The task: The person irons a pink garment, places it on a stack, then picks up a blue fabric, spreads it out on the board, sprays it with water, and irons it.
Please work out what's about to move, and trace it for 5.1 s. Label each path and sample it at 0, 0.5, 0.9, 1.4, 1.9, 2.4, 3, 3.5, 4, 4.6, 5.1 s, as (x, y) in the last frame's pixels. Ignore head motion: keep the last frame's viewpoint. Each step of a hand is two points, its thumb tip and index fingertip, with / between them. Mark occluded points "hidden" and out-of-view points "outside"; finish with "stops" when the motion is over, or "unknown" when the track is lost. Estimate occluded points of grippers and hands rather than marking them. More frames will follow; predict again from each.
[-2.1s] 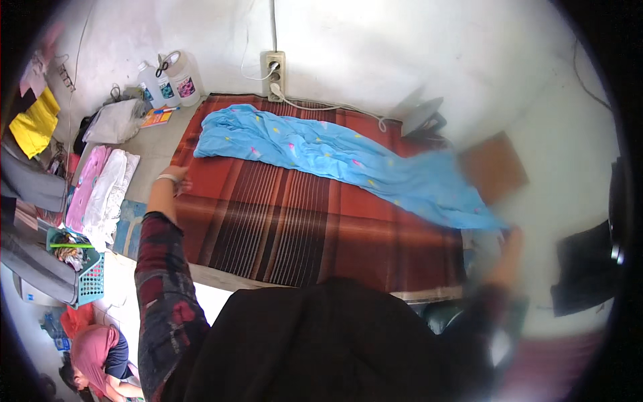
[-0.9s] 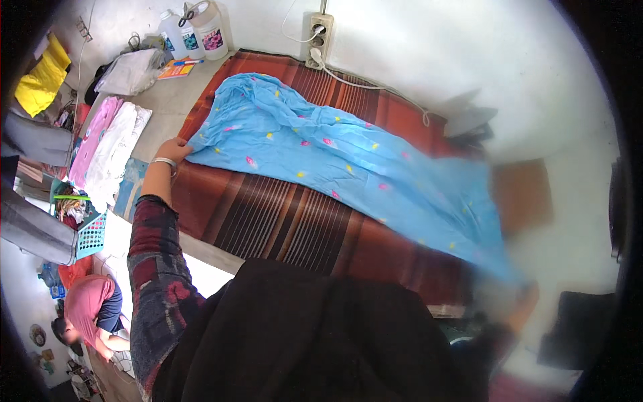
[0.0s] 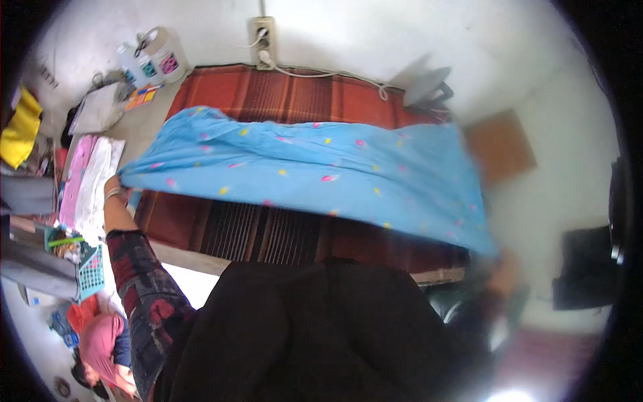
light blue patterned fabric: (316, 171) (322, 191) (326, 188) (325, 168) (323, 166) (328, 169) (347, 184) (323, 180) (325, 170) (322, 160) (322, 160)
spray bottle with green trigger head: hidden hidden hidden hidden hidden hidden hidden hidden (471, 321) (466, 318) (497, 300)
left hand: (124, 171)/(128, 169) (125, 191)/(120, 185) (182, 133)/(189, 121) (164, 101)/(161, 97) (181, 102)/(176, 91) (187, 165)/(172, 152) (147, 182)/(150, 192) (148, 176)/(151, 184) (141, 172)/(151, 169) (126, 178)/(114, 175) (145, 206)/(133, 198)
right hand: (504, 260)/(503, 255) (484, 253)/(484, 254) (447, 145)/(445, 137) (477, 140)/(478, 138) (466, 137)/(468, 136) (451, 179)/(455, 177) (463, 264)/(468, 265) (470, 263)/(480, 254) (466, 321)/(468, 325) (464, 299)/(474, 298) (497, 280)/(497, 279)

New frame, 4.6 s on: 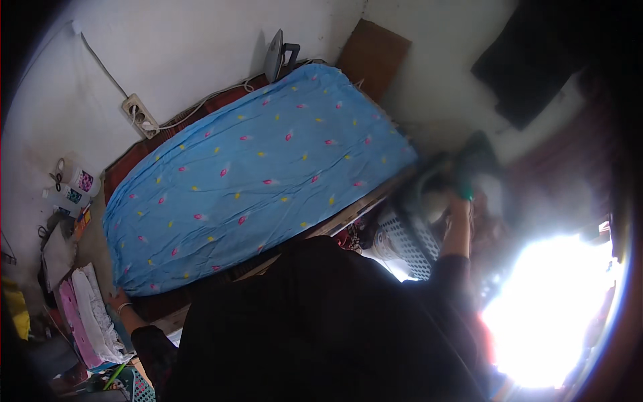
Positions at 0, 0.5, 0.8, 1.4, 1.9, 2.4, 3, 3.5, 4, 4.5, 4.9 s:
spray bottle with green trigger head: (462, 201) (465, 161) (435, 142) (271, 205) (153, 229) (174, 160) (284, 125) (404, 102) (465, 219) hidden hidden
left hand: (117, 286)/(108, 290) (144, 296)/(131, 296) (153, 315)/(143, 313) (145, 315)/(136, 312) (154, 298)/(142, 292) (156, 301)/(144, 295) (152, 302)/(142, 297) (190, 251)/(179, 240) (229, 231)/(211, 216) (212, 239)/(193, 228) (217, 240)/(198, 227)
right hand: (446, 188)/(455, 181) (449, 146)/(451, 146) (416, 138)/(415, 133) (247, 219)/(248, 212) (138, 247)/(142, 240) (150, 166)/(153, 159) (254, 116)/(258, 112) (385, 77)/(384, 76) (489, 177)/(488, 176) (344, 99)/(341, 97) (262, 123)/(257, 119)

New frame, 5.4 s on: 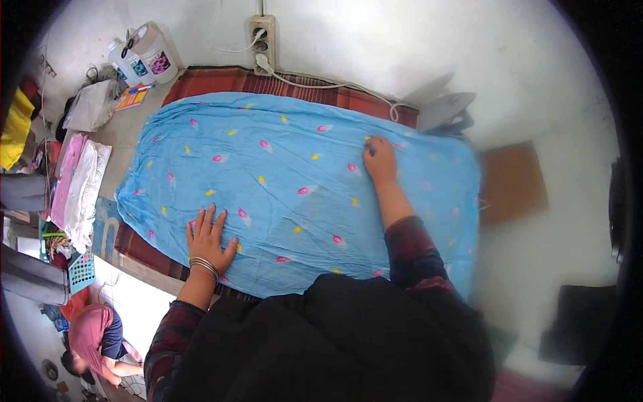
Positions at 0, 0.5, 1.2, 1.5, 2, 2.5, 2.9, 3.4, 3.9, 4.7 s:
light blue patterned fabric: (301, 191) (301, 191) (301, 191) (301, 191) (301, 191) (301, 191) (301, 191) (301, 191) (301, 191) (282, 179)
grey electric iron: (447, 115) (447, 115) (447, 115) (447, 115) (447, 115) (447, 115) (447, 115) (444, 107) (295, 228) (244, 256)
right hand: (368, 149)/(367, 143) (368, 153)/(366, 147) (366, 157)/(364, 150) (367, 156)/(365, 149) (369, 150)/(372, 147) (369, 147)/(374, 145) (464, 169)/(470, 167) (451, 103)/(457, 97) (309, 228)/(310, 203) (246, 255)/(263, 243)

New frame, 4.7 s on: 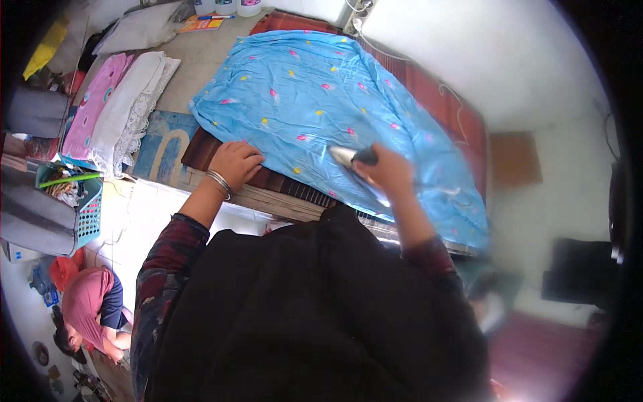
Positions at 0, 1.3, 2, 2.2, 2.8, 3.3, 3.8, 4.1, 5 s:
light blue patterned fabric: (342, 126) (313, 100) (311, 96) (313, 102) (334, 109) (368, 141) (382, 136) (387, 136) (362, 135)
grey electric iron: (359, 167) (214, 115) (216, 120) (253, 144) (275, 129) (291, 119) stops
left hand: (256, 167)/(260, 159) (187, 111)/(182, 113) (185, 111)/(181, 113) (183, 112)/(180, 113) (193, 123)/(189, 115) (208, 212)/(205, 203) (423, 153)/(426, 149) (432, 136)/(429, 128) (445, 153)/(443, 147)
right hand: (355, 169)/(369, 160) (212, 115)/(225, 100) (217, 115)/(231, 100) (256, 145)/(271, 129) (273, 126)/(284, 108) (423, 177)/(432, 166) (450, 183)/(443, 179) (461, 179)/(458, 171) (482, 132)/(478, 133)

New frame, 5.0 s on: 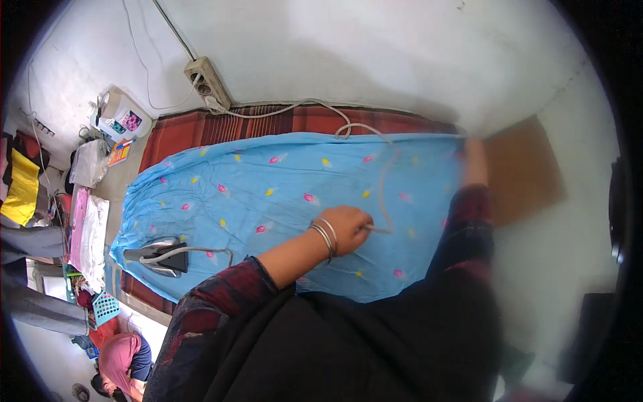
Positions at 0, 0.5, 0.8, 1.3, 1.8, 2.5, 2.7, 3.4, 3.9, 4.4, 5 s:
light blue patterned fabric: (301, 206) (291, 211) (184, 264) (188, 229) (190, 230) (176, 219) (167, 216) (160, 222) (161, 213) (163, 214) (171, 215)
grey electric iron: (159, 257) (159, 257) (159, 257) (156, 268) (200, 261) (143, 220) (138, 242) (130, 214) (168, 241) (143, 224) (140, 208)
left hand: (363, 229)/(366, 217) (292, 326)/(309, 309) (138, 290)/(141, 283) (132, 232)/(130, 230) (139, 228)/(139, 225) (135, 210)/(139, 210) (135, 211)/(139, 214) (125, 227)/(131, 230) (139, 204)/(141, 202) (136, 191)/(135, 190) (138, 206)/(143, 212)
right hand: (466, 143)/(462, 145) (447, 117)/(449, 110) (189, 225)/(185, 209) (153, 266)/(160, 252) (191, 264)/(209, 252) (139, 216)/(148, 204) (138, 243)/(147, 229) (131, 218)/(134, 203) (163, 244)/(176, 232) (143, 221)/(150, 210) (137, 206)/(145, 195)

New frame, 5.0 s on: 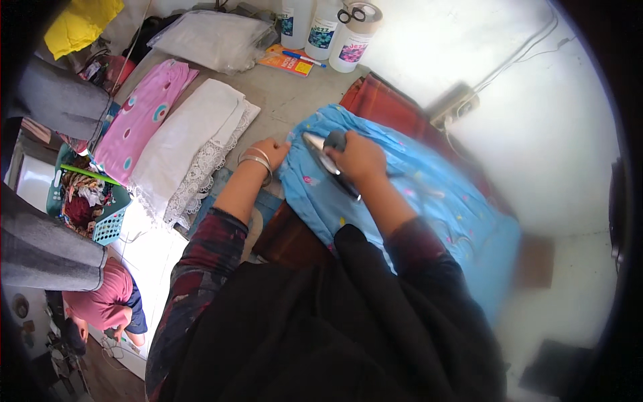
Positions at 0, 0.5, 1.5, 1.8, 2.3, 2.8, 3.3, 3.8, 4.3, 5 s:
light blue patterned fabric: (407, 201) (409, 213) (414, 207) (410, 201) (408, 198) (397, 192) (394, 186) (406, 189) (417, 190) (411, 180)
grey electric iron: (333, 161) (360, 183) (389, 141) (358, 150) (342, 139) (339, 130) (332, 125) (361, 176) (423, 167) (369, 107)
left hand: (285, 144)/(273, 151) (284, 155)/(272, 153) (315, 118)/(303, 116) (305, 112)/(298, 112) (299, 107)/(293, 109) (302, 117)/(289, 119) (286, 103)/(282, 111) (303, 107)/(294, 108) (334, 78)/(333, 70) (333, 79)/(328, 62)
right hand: (328, 155)/(345, 149) (361, 175)/(377, 173) (384, 129)/(396, 128) (356, 150)/(368, 142) (335, 134)/(349, 128) (336, 133)/(346, 119) (325, 128)/(340, 114) (361, 173)/(378, 168) (422, 157)/(434, 157) (359, 102)/(371, 95)

